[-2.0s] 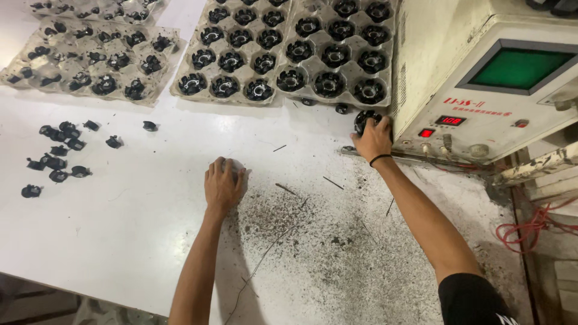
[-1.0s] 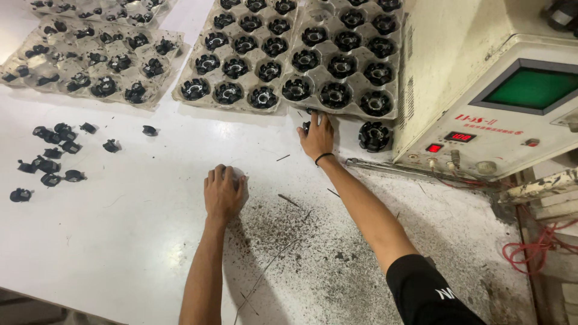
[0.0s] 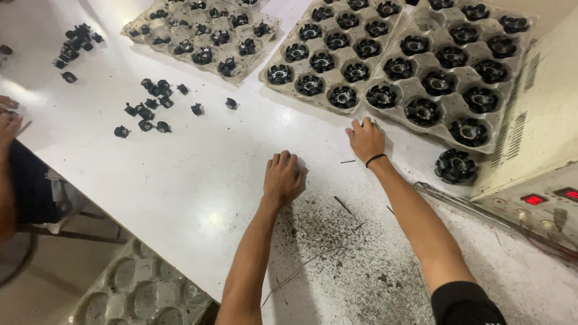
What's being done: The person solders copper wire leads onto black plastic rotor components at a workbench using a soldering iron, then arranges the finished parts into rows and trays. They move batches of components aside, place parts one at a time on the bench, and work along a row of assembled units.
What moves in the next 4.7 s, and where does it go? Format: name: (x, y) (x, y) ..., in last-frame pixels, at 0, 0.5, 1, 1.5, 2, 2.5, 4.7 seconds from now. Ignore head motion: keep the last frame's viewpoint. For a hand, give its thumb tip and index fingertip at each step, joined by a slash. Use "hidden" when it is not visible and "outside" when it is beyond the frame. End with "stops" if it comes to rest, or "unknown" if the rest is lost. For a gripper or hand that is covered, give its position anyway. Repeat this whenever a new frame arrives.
small black coil: (357, 147) (339, 171) (339, 141) hidden hidden hidden hidden
left hand: (310, 166)/(297, 152) (310, 166)/(297, 153) (309, 166)/(297, 155) (309, 164)/(297, 152) (286, 159)/(266, 131) (222, 170)/(176, 149) unknown
right hand: (339, 125)/(349, 120) (331, 174)/(333, 169) (341, 145)/(333, 139) (310, 190)/(304, 186) (273, 269)/(269, 232) (273, 265)/(268, 230) (289, 293)/(282, 262)

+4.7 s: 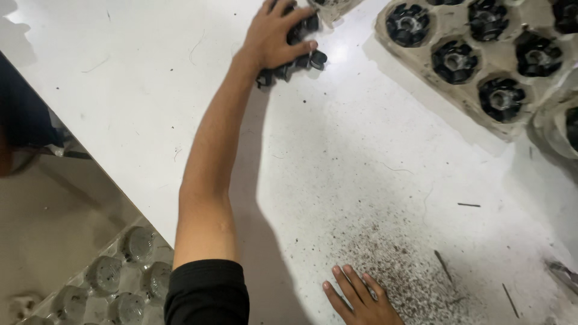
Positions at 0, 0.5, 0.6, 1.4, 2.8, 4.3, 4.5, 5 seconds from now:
batch of small black coils: hidden (415, 186) (432, 219) outside outside outside stops
small black coil: hidden (460, 141) (460, 141) (479, 152) hidden hidden hidden hidden
right hand: (331, 323)/(329, 283) (326, 298)/(332, 258) (343, 284)/(357, 249) (438, 173)/(449, 124) outside outside outside outside

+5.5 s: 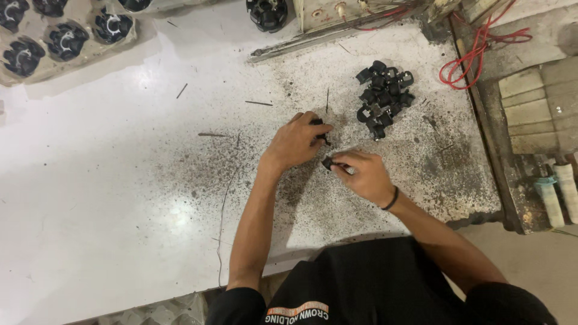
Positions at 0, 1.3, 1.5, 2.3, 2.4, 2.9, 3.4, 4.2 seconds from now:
left hand: (320, 143)/(330, 129) (324, 160)/(333, 132) (329, 166)/(336, 127) (331, 175)/(339, 125) (332, 183)/(340, 126) (330, 184)/(335, 137) (326, 185)/(331, 179) (332, 200)/(335, 193)
right hand: (335, 165)/(337, 159) (337, 163)/(342, 161) (361, 128)/(355, 117) (374, 152)/(377, 145) (369, 155)/(370, 150) (357, 186)/(361, 182) (343, 176)/(353, 171) (343, 215)/(349, 213)

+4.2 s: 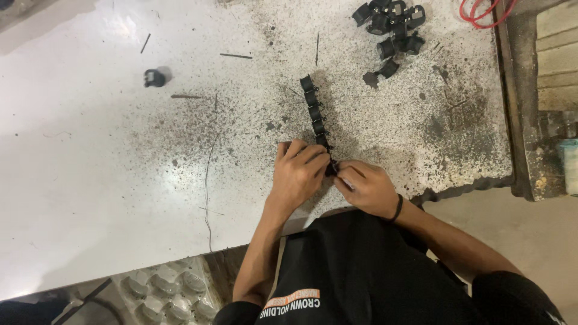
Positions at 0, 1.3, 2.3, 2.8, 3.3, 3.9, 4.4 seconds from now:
left hand: (323, 164)/(326, 157) (324, 182)/(329, 173) (302, 63)/(301, 50) (304, 64)/(305, 50) (324, 63)/(327, 43) (325, 60)/(331, 40) (326, 78)/(337, 52)
right hand: (335, 179)/(342, 178) (378, 61)/(402, 39) (363, 28)/(357, 14) (337, 64)/(338, 57) (361, 58)/(353, 50) (351, 43)/(356, 45) (358, 86)/(354, 77)

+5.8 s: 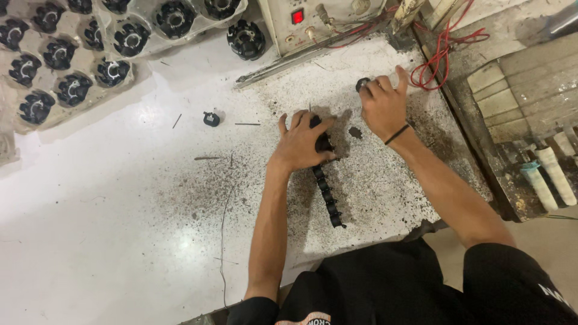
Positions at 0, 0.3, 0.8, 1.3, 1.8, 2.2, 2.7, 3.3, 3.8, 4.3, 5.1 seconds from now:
small black coil: (211, 119) (211, 119) (211, 119) (211, 119) (211, 119) (211, 119) (211, 119) (211, 118) (211, 120) (220, 119) (222, 114)
small black coil: hidden hidden hidden hidden hidden hidden outside outside outside outside (135, 176)
left hand: (331, 159)/(333, 120) (333, 165)/(333, 121) (335, 167)/(335, 120) (337, 179)/(339, 122) (339, 189)/(342, 122) (342, 189)/(346, 121) (341, 179)/(332, 117) (302, 154)/(295, 129) (47, 176)/outside (3, 183)/outside (145, 172)/(127, 157)
right hand: (364, 98)/(363, 95) (352, 165)/(355, 167) (367, 119)/(373, 107) (344, 191)/(350, 190) (378, 122)/(375, 119) (350, 200)/(357, 200) (334, 127)/(331, 121) (221, 121)/(203, 115) (223, 126)/(208, 114) (234, 127)/(221, 113) (229, 122)/(222, 109)

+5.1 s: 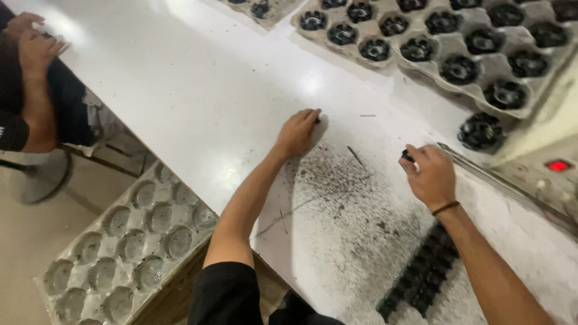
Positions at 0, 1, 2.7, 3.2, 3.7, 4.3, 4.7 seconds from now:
thin solder wire: (303, 205) (303, 205) (290, 207) outside (338, 324) (329, 319) (324, 316)
left hand: (317, 123)/(324, 104) outside (337, 186)/(339, 184) (404, 285)/(411, 288) outside (384, 323)/(407, 324) outside
right hand: (400, 164)/(406, 151) outside unknown

